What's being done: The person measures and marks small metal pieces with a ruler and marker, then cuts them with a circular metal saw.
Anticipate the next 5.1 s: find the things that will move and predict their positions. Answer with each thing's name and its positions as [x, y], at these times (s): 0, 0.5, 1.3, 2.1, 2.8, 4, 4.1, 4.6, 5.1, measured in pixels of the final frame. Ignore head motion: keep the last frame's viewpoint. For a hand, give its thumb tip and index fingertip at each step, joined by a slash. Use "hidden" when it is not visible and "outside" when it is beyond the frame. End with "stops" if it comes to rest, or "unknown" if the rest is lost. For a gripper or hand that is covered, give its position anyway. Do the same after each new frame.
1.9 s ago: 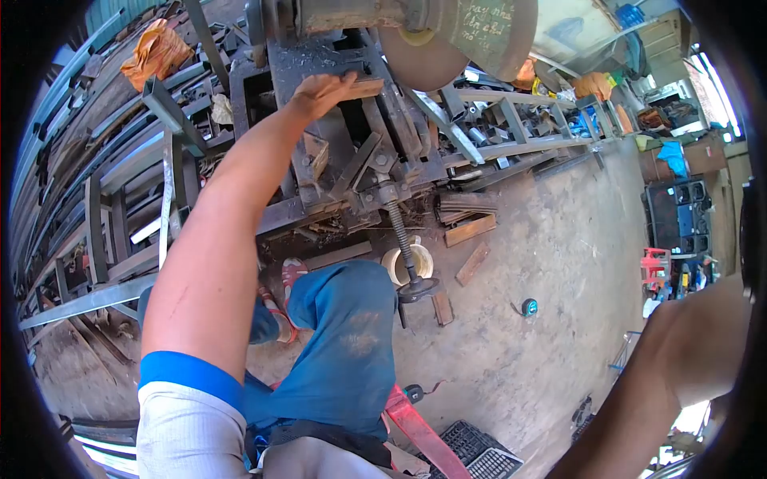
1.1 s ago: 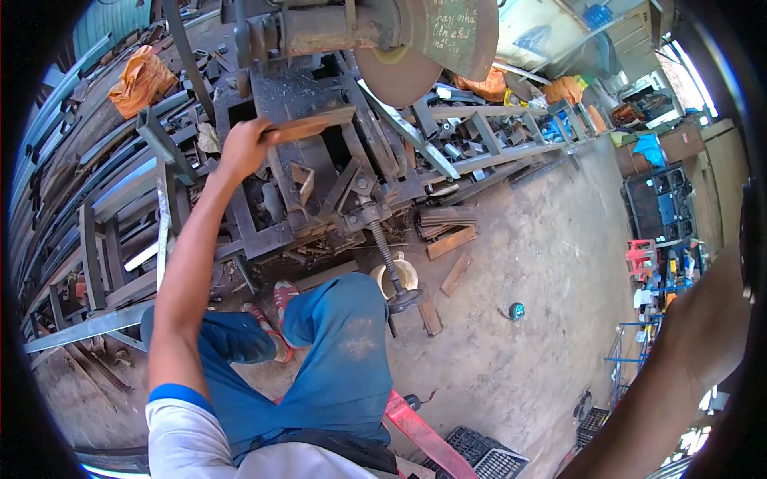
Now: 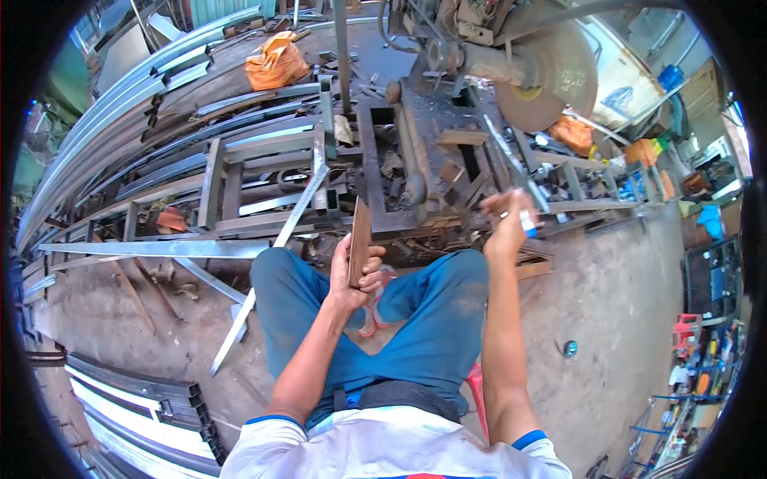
short rusty flat metal piece: [358, 243] [426, 171] [535, 147] [525, 148] [524, 145] [522, 143] [523, 144] [523, 152] [523, 150]
white marker with blue end: [527, 223] [434, 195] [529, 191] stops
left hand: [346, 233]/[382, 252] [425, 177]/[437, 182] [536, 152]/[535, 153] [526, 155]/[526, 159] [524, 147]/[524, 156] [526, 150]/[518, 133] [526, 150]/[521, 132] [524, 155]/[519, 143] [523, 149]/[520, 142]
right hand: [519, 191]/[507, 199] [423, 183]/[414, 186] [532, 168]/[530, 161] [521, 169]/[521, 165] [516, 167]/[517, 163] [526, 167]/[521, 154] stops

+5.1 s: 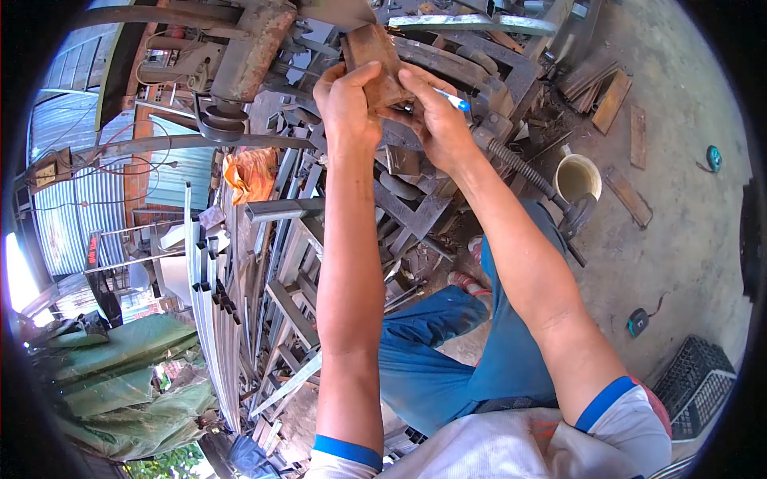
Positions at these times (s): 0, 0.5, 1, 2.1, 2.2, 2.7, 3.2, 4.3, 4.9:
short rusty flat metal piece: [375, 66] [377, 64] [378, 61] [382, 55] [384, 58] [348, 81] [315, 246] [329, 293] [337, 275]
long steel ruler: hidden hidden hidden hidden hidden hidden [311, 352] [360, 327] [330, 371]
white marker with blue end: [448, 98] [454, 98] [442, 100] [437, 105] [440, 105] [411, 131] [355, 263] [344, 270] [348, 260]
left hand: [373, 63]/[366, 56] [382, 63]/[367, 54] [380, 67]/[364, 53] [389, 64]/[369, 53] [388, 64]/[370, 53] [358, 119]/[340, 94] [333, 286]/[334, 272] [354, 325]/[350, 321] [324, 347]/[322, 338]
right hand: [406, 74]/[389, 68] [409, 79]/[395, 74] [404, 87]/[386, 80] [402, 102]/[382, 85] [404, 97]/[384, 88] [372, 127]/[355, 123] [323, 279]/[323, 268] [358, 281]/[321, 272] [357, 272]/[334, 262]

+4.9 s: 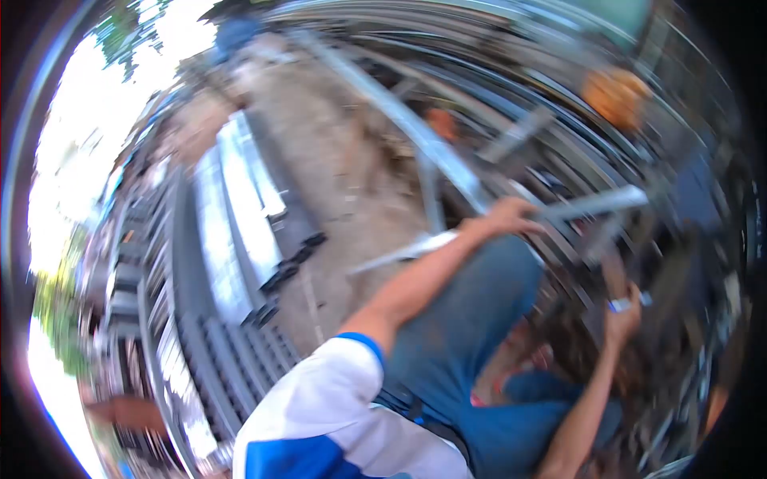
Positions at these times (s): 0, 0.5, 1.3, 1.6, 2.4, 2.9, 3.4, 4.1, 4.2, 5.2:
short rusty flat metal piece: [615, 278] [593, 258] [604, 265] [604, 265] [604, 265] [594, 266] [585, 269] stops
long steel ruler: [497, 224] [476, 200] [546, 209] [570, 221] [562, 197] [543, 190] [552, 188] [555, 188] stops
white marker with blue end: [628, 303] [617, 275] [658, 281] [664, 294] [635, 275] [624, 278] stops
left hand: [541, 233]/[541, 221] [580, 202]/[579, 192] [550, 222]/[549, 208] [562, 231]/[564, 218] [568, 217]/[556, 191] [564, 219]/[551, 195] [564, 219]/[557, 197] [579, 231]/[580, 216] [581, 233]/[582, 219] [582, 240]/[582, 219]
right hand: [612, 302]/[629, 283] [597, 281]/[612, 256] [653, 265]/[657, 259] [657, 271]/[652, 265] [625, 268]/[633, 266] [611, 276]/[630, 259] [603, 281]/[623, 264] stops

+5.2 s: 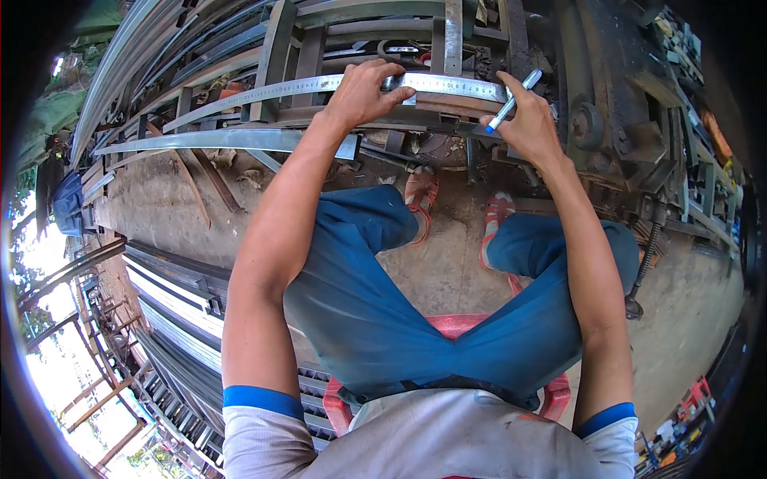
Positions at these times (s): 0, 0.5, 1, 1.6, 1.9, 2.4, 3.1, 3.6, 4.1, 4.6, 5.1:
long steel ruler: [328, 84] [337, 82] [352, 81] [344, 82] [345, 82] [355, 81] [358, 79] [355, 79] [354, 79] stops
white marker with blue end: [513, 101] [524, 96] [560, 94] [528, 98] [529, 98] [576, 76] [580, 63] [608, 60] [602, 55] [623, 55] [616, 77]
right hand: [488, 117]/[503, 74] [505, 111]/[513, 67] [549, 95]/[551, 85] [519, 97]/[518, 85] [521, 97]/[517, 84] [569, 70]/[561, 59] [582, 69]/[569, 56] [609, 68]/[597, 56] [601, 67]/[588, 55] [623, 64]/[608, 56] [620, 65]/[598, 64]

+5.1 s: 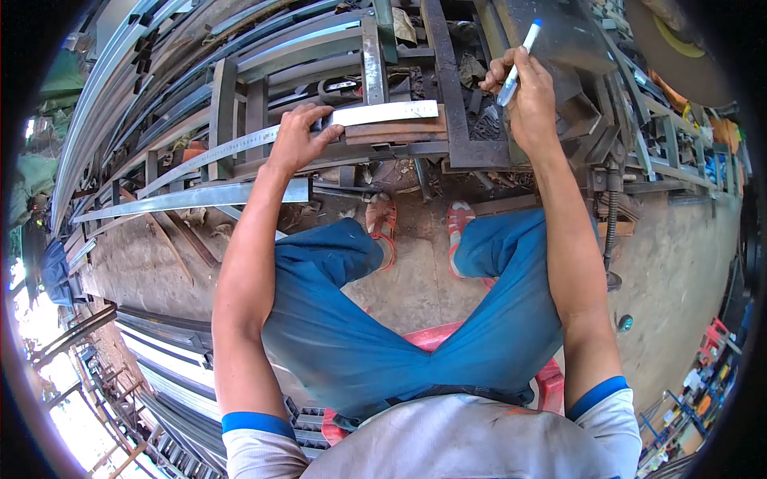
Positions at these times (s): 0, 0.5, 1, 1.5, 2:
long steel ruler: [280, 132] [274, 124] [274, 124] [268, 142] [276, 137]
white marker with blue end: [519, 62] [465, 127] [589, 82] [488, 97] [445, 115]
left hand: [339, 130]/[329, 110] [421, 153]/[424, 112] [306, 120]/[295, 98] [340, 118]/[323, 110] [338, 129]/[327, 116]
right hand: [520, 49]/[499, 56] [412, 137]/[425, 134] [590, 64]/[585, 71] [465, 103]/[466, 91] [437, 123]/[437, 105]

